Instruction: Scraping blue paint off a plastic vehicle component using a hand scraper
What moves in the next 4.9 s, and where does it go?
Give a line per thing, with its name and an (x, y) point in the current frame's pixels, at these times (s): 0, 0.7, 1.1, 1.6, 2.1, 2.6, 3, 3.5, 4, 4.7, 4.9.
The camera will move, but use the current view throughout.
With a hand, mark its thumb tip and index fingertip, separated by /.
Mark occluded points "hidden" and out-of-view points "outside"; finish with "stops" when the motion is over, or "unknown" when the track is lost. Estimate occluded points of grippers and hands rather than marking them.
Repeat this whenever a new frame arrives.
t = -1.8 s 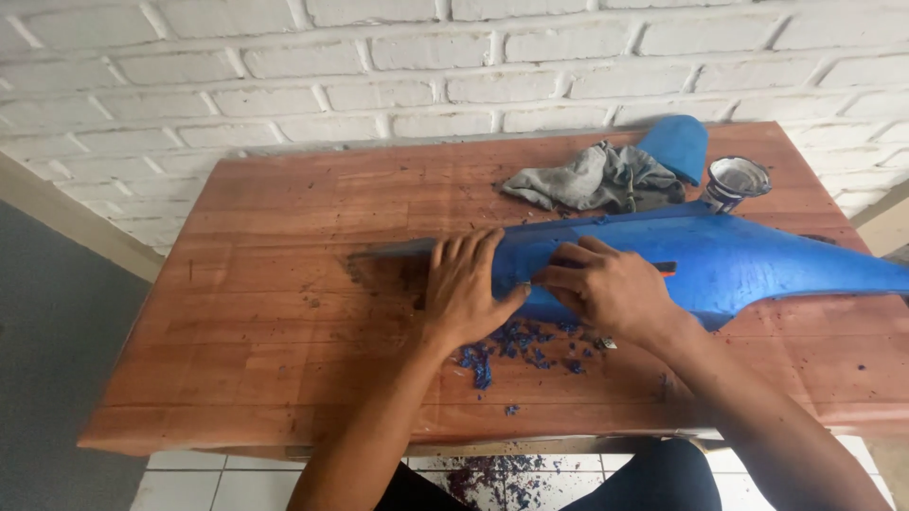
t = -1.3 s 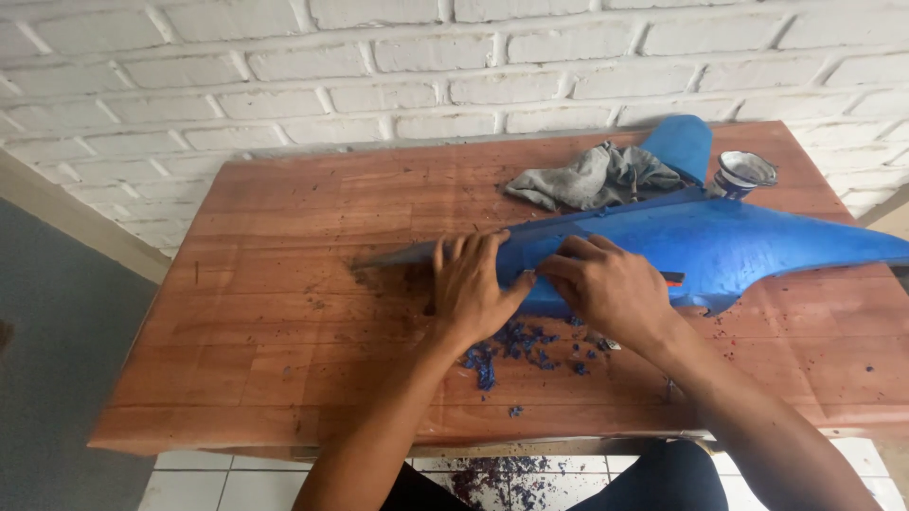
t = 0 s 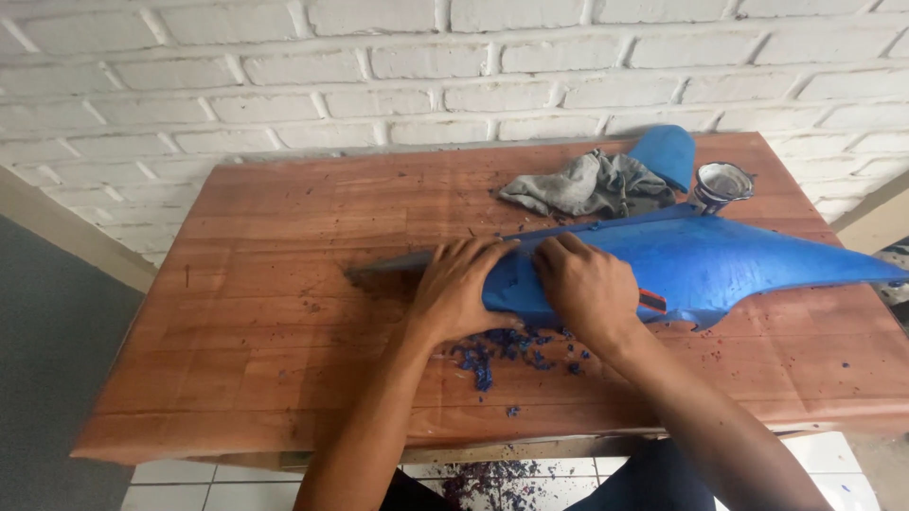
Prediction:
orange and black utility knife scraper: (649, 299) (645, 285) (646, 278) (642, 279) (647, 307) (646, 300) (645, 295) (644, 305) (628, 306) (629, 290) (631, 289)
left hand: (518, 328)/(517, 243) (521, 326)/(515, 253) (516, 326)/(512, 264) (518, 321)/(505, 284) (514, 327)/(520, 247) (516, 325)/(517, 255) (517, 325)/(515, 261) (510, 321)/(504, 252) (507, 327)/(508, 247) (504, 322)/(501, 265) (505, 323)/(495, 275)
right hand: (539, 259)/(549, 261) (540, 259)/(544, 273) (540, 263)/(545, 281) (533, 279)/(536, 290) (538, 263)/(546, 269) (539, 264)/(540, 270) (541, 265)/(541, 275) (531, 272)/(536, 278) (529, 263)/(533, 270) (523, 267)/(528, 284) (525, 273)/(528, 290)

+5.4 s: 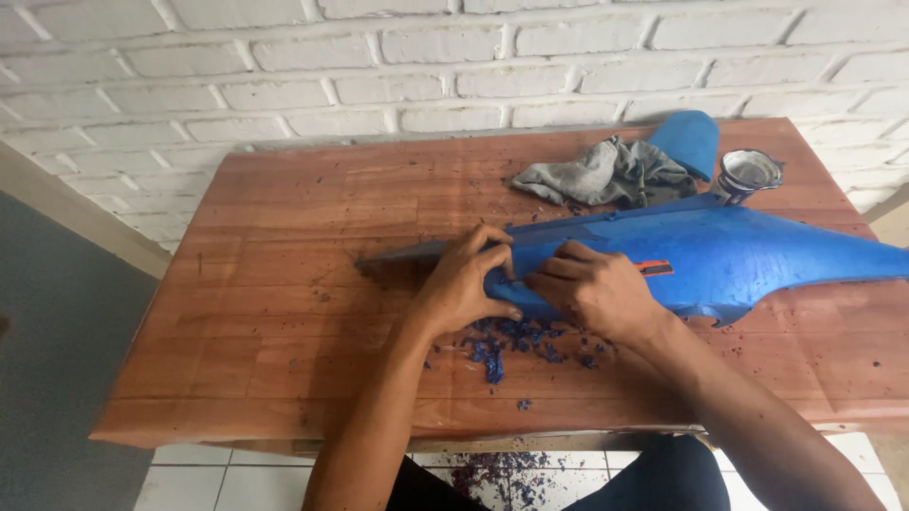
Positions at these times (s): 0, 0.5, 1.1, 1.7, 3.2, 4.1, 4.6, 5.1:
orange and black utility knife scraper: (650, 268) (642, 298) (636, 282) (639, 277) (642, 295) (649, 293) (643, 287) (660, 288)
left hand: (519, 318)/(506, 277) (516, 320)/(515, 242) (515, 314)/(509, 250) (513, 317)/(499, 277) (514, 317)/(500, 279) (511, 318)/(507, 277) (527, 280)/(518, 272) (513, 268)/(516, 266)
right hand: (536, 275)/(540, 286) (536, 257)/(542, 268) (527, 257)/(534, 274) (529, 276)/(532, 284) (531, 286)/(532, 292) (540, 289)/(538, 298) (539, 280)/(529, 281) (553, 262)/(544, 267)

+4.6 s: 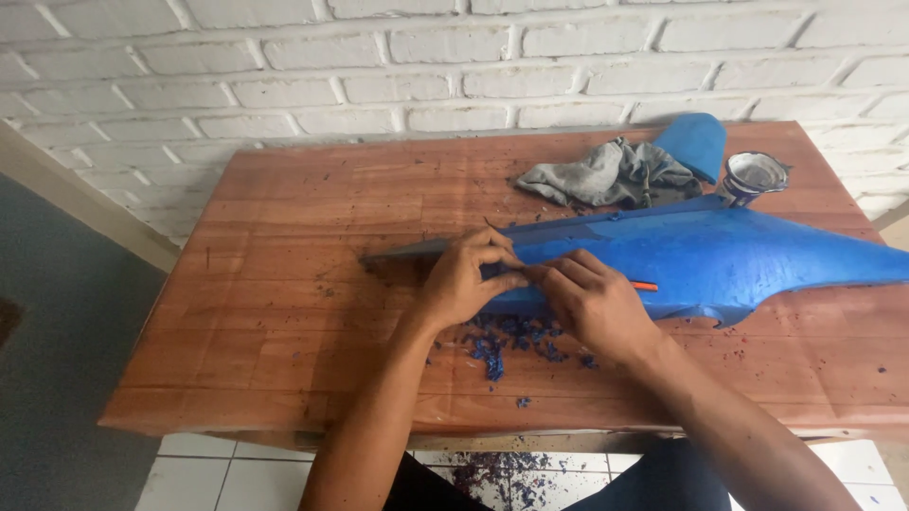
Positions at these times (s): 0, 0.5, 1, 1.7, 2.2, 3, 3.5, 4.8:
orange and black utility knife scraper: (642, 285) (660, 285) (679, 277) (674, 280) (640, 292) (622, 292) (624, 279) (630, 292)
left hand: (527, 277)/(519, 269) (514, 265)/(517, 263) (510, 297)/(506, 268) (517, 294)/(508, 279) (484, 316)/(491, 236) (486, 316)/(498, 243) (482, 315)/(492, 256) (489, 316)/(497, 253)
right hand: (539, 277)/(529, 277) (553, 258)/(544, 264) (573, 248)/(568, 248) (568, 252)/(566, 252) (530, 248)/(536, 256) (521, 260)/(522, 273) (518, 265)/(525, 285) (525, 262)/(527, 276)

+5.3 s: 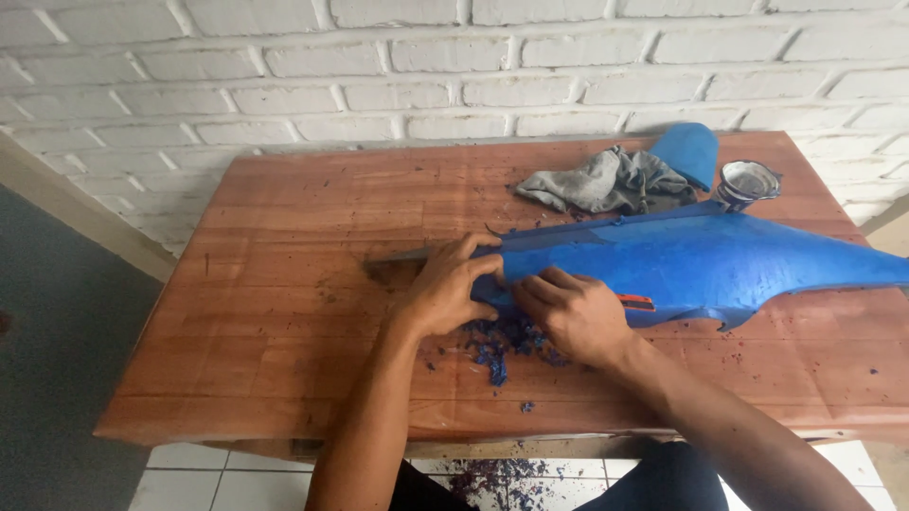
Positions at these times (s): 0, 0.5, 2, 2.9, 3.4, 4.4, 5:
long blue plastic vehicle fairing panel: (700, 258) (704, 259) (783, 270) (743, 292) (770, 278) (732, 264) (733, 264)
orange and black utility knife scraper: (633, 302) (663, 304) (777, 294) (831, 251) hidden hidden hidden
paint-stained plastic cup: (744, 186) (744, 186) (744, 186) (731, 178) (590, 130) (560, 143) (553, 138)
left hand: (495, 320)/(505, 271) (512, 324)/(522, 253) (532, 334)/(547, 256) (537, 333)/(544, 251) (531, 332)/(534, 250) (513, 320)/(517, 244) (514, 320)/(516, 243)
right hand: (528, 297)/(527, 303) (551, 268)/(554, 271) (648, 224)/(669, 213) (696, 180)/(749, 146) (563, 136)/(594, 94) (534, 156)/(565, 112) (539, 154)/(562, 105)

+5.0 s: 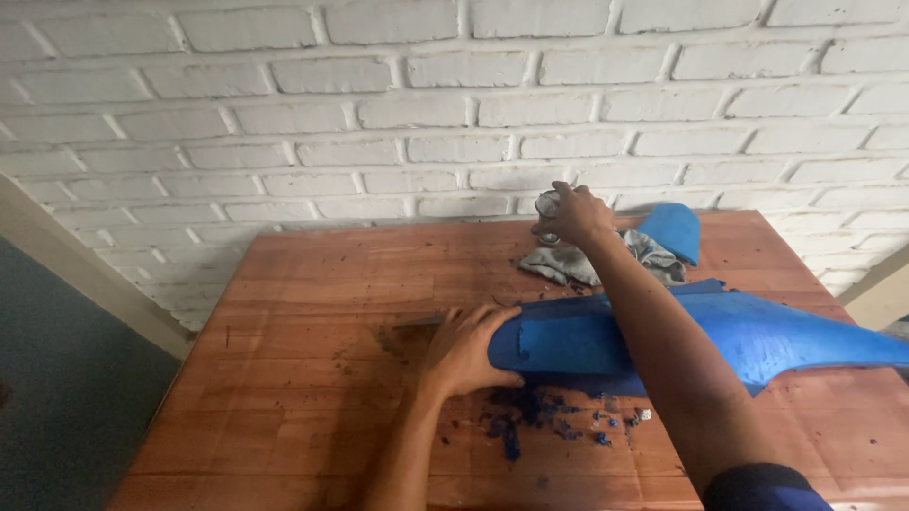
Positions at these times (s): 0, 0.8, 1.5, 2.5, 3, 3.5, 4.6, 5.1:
long blue plastic vehicle fairing panel: (717, 329) (714, 323) (699, 331) (703, 329) stops
orange and black utility knife scraper: hidden (695, 326) (675, 386) (669, 357) (688, 374) (674, 370) (691, 380) (684, 366)
left hand: (521, 384)/(520, 310) (536, 396)/(536, 314) (540, 399)/(551, 321) (539, 397)/(541, 338) (540, 403)/(551, 322) (539, 400)/(547, 333) (542, 398)/(561, 339) (541, 396)/(556, 360)
right hand: (536, 228)/(554, 186) (585, 287)/(575, 277) (570, 337)/(576, 346) (564, 335)/(573, 356) (582, 335)/(582, 335) (565, 337)/(568, 349) (583, 352)/(579, 355) (580, 369)/(576, 369)

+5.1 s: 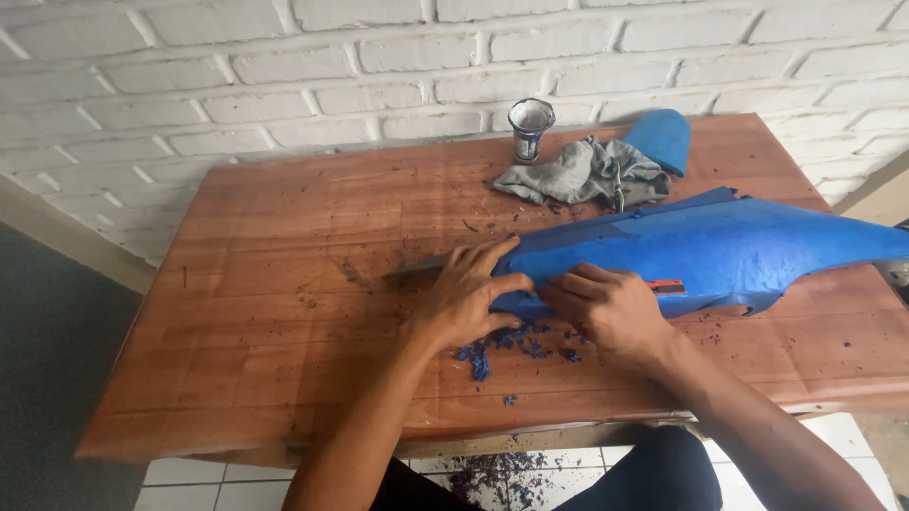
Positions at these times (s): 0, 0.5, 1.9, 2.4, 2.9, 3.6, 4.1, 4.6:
orange and black utility knife scraper: (663, 287) (663, 310) (649, 262) (671, 265) (640, 235) (595, 225) (575, 226) (577, 237)
left hand: (515, 325)/(530, 287) (511, 328)/(527, 265) (515, 328)/(514, 288) (523, 307)/(521, 250) (488, 327)/(495, 247) stops
right hand: (553, 295)/(550, 296) (551, 279)/(552, 284) (542, 290)/(542, 297) (574, 282)/(565, 282) (549, 290)/(545, 298) (524, 284)/(511, 296) (511, 278)/(489, 296) (502, 296)/(485, 296)

